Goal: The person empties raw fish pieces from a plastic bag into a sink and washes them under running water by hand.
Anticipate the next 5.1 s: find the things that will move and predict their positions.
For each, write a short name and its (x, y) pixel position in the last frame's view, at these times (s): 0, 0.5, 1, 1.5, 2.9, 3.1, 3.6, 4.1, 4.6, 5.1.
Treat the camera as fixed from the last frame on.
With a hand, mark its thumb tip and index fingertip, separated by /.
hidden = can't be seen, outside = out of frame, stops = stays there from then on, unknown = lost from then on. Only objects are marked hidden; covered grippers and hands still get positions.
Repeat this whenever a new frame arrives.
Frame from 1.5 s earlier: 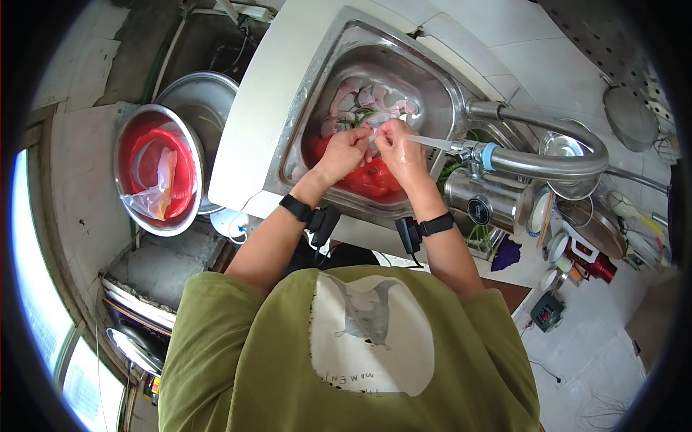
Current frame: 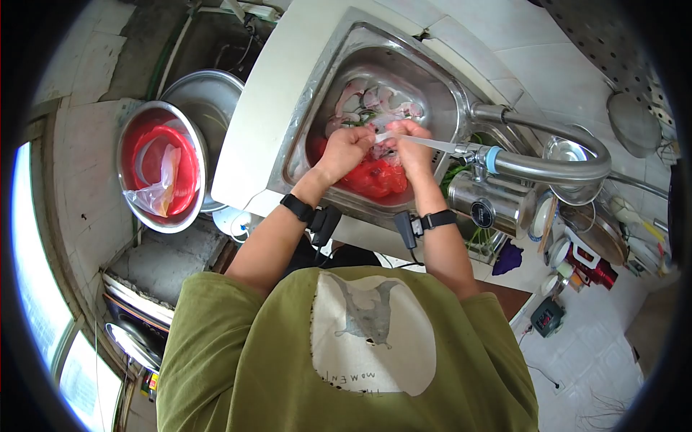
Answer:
small raw fish slice: (381, 137) (370, 130) (380, 136) (389, 129) (368, 138) (369, 138) (340, 100) hidden hidden hidden
long raw fish slice: hidden hidden hidden hidden hidden hidden (402, 113) (385, 134) (381, 143) (374, 141)
left hand: (372, 136)/(376, 138) (370, 133)/(370, 133) (374, 143)/(373, 140) (392, 128)/(401, 126) (367, 142)/(375, 146) (372, 142)/(375, 150) (348, 120)/(338, 106) (384, 145)/(386, 140) (377, 152)/(380, 155) (374, 146)/(379, 146)
right hand: (394, 124)/(388, 129) (374, 125)/(365, 132) (398, 114)/(389, 123) (388, 127)/(384, 130) (399, 130)/(391, 137) (374, 135)/(368, 144) (393, 117)/(401, 114) (392, 136)/(394, 129) (397, 123)/(396, 124) (387, 132)/(389, 129)

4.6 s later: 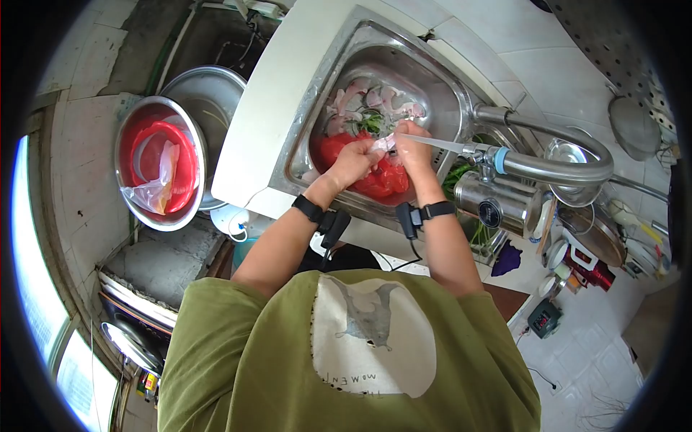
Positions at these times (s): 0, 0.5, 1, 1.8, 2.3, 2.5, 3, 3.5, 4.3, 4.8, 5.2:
long raw fish slice: (384, 143) (378, 140) (371, 138) (373, 138) (376, 138) (381, 134) (378, 134) (380, 134) (384, 132) (387, 117) (372, 79)
left hand: (380, 152)/(383, 154) (378, 145)/(383, 146) (376, 140)/(379, 144) (374, 138)/(380, 142) (375, 136)/(387, 128) (379, 152)/(380, 123) (377, 147)/(382, 139) (380, 152)/(386, 135) (384, 152)/(388, 134) (380, 121)/(386, 113) (366, 127)/(364, 118)
right hand: (400, 123)/(399, 124) (390, 132)/(393, 128) (385, 137)/(386, 133) (411, 124)/(409, 128) (404, 117)/(402, 123) (379, 125)/(381, 123) (389, 121)/(391, 116) (375, 122)/(383, 125) (392, 120)/(388, 111) (404, 112)/(395, 106) (389, 144)/(396, 145)

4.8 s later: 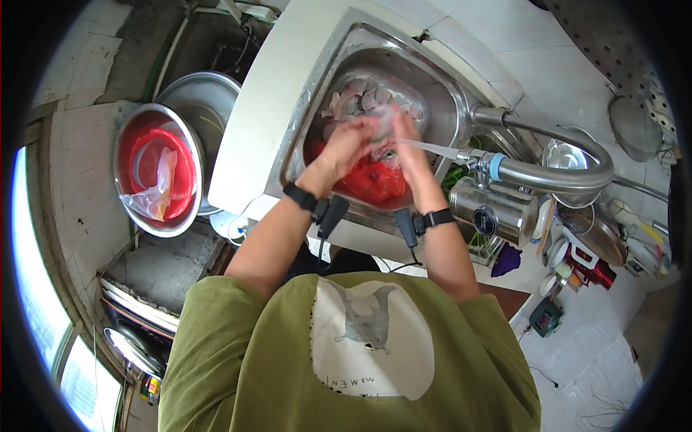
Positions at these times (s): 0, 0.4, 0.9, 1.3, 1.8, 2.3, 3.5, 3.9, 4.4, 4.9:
long raw fish slice: (382, 122) (366, 83) (366, 83) (366, 83) (366, 83) (366, 83) (366, 83) (366, 83) (366, 83) hidden
dark-skinned raw fish piece: hidden (381, 148) (376, 131) (384, 129) (373, 135) (356, 118) (376, 136) (381, 143) (383, 85) hidden
white and pink raw fish piece: hidden hidden hidden hidden hidden hidden hidden hidden (411, 114) (393, 136)
left hand: (375, 125)/(381, 117) (361, 132)/(359, 122) (374, 129)/(378, 128) (364, 131)/(369, 136) (366, 123)/(374, 137) (375, 125)/(390, 137) (375, 128)/(383, 123) (355, 124)/(362, 129) (366, 139)/(369, 136) (384, 128)/(391, 127)
right hand: (400, 115)/(390, 110) (385, 147)/(393, 148) (382, 128)/(388, 124) (396, 128)/(398, 126) (385, 126)/(386, 120) (377, 122)/(370, 121) (385, 137)/(379, 134) (384, 123)/(380, 121) (402, 129)/(414, 125) (391, 145)/(393, 141)

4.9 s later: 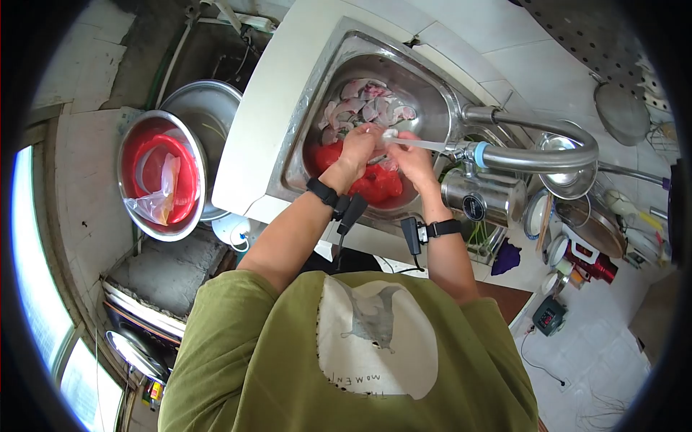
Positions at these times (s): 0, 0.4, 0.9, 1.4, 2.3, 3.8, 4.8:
white and pink raw fish piece: (388, 137) (375, 139) (382, 133) (382, 133) (377, 134) (374, 138) (366, 135)
left hand: (379, 129)/(385, 129) (369, 127)/(385, 132) (377, 130)/(396, 137) (377, 131)/(397, 137) (367, 121)/(387, 125) (374, 133)/(389, 138) (354, 120)/(375, 123)

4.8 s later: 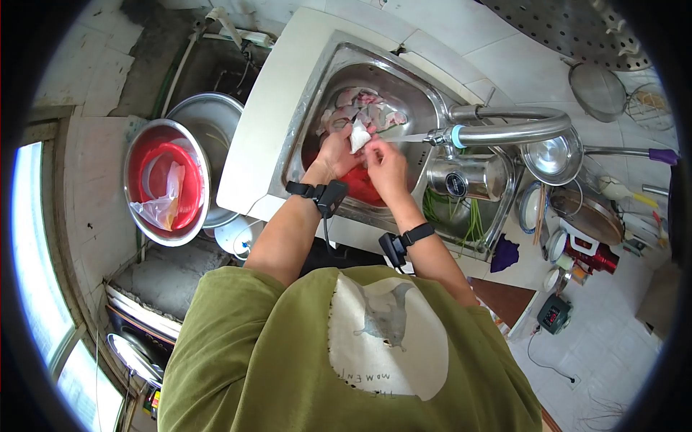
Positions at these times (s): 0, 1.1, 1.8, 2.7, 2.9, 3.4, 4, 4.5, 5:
white and pink raw fish piece: (359, 136) (361, 138) (372, 143) (367, 139) (368, 146) (370, 147) (370, 149) (370, 128) (341, 92)
left hand: (348, 123)/(367, 125) (354, 124)/(367, 125) (368, 143)/(372, 136) (358, 141)/(359, 136) (360, 143)/(360, 142) (363, 140)/(364, 142) (361, 141)/(364, 142) (344, 143)/(343, 139) (357, 190)/(355, 187)
right hand: (369, 150)/(373, 148) (372, 140)/(374, 135) (379, 135)/(382, 137) (367, 150)/(369, 129) (372, 156)/(367, 138) (377, 153)/(371, 139) (375, 153)/(369, 139) (374, 134)/(376, 124) (386, 171)/(386, 168)

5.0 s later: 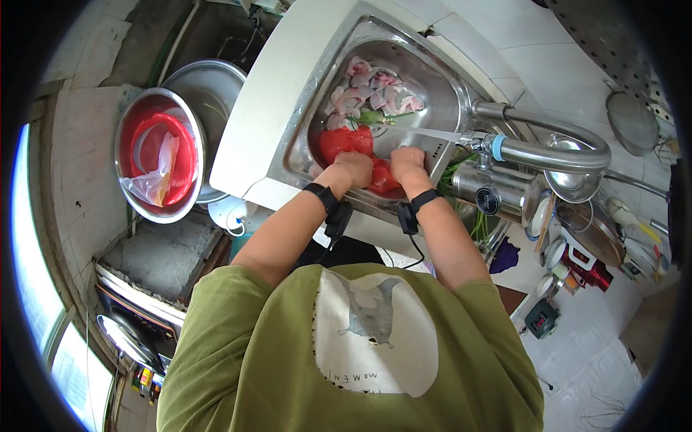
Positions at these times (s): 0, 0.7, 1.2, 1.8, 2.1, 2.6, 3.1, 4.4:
red plastic bag: (377, 174) (381, 174) (381, 174) (376, 170) (374, 152) (379, 151) (398, 155) (398, 155)
silvery red raw fish chunk: hidden (381, 102) (396, 112) (361, 67) stops
bunch of pink raw fish slices: (407, 104) (407, 104) (407, 104) (411, 100) (395, 95) (393, 87) stops
curved raw fish slice: hidden hidden hidden hidden (353, 137) (353, 137) (352, 135) (374, 126)
left hand: (365, 177)/(362, 174) (389, 112)/(397, 111) (395, 109)/(405, 118) (371, 134)/(362, 123) (395, 178)/(390, 167) (393, 190)/(392, 185) (361, 182)/(358, 172) (373, 115)/(381, 129)
right hand: (397, 159)/(397, 156) (399, 105)/(389, 116) (394, 122)/(392, 117) (405, 100)/(415, 89) (392, 106)/(409, 84) (397, 143)/(398, 133) (354, 153)/(356, 135) (374, 112)/(370, 114)

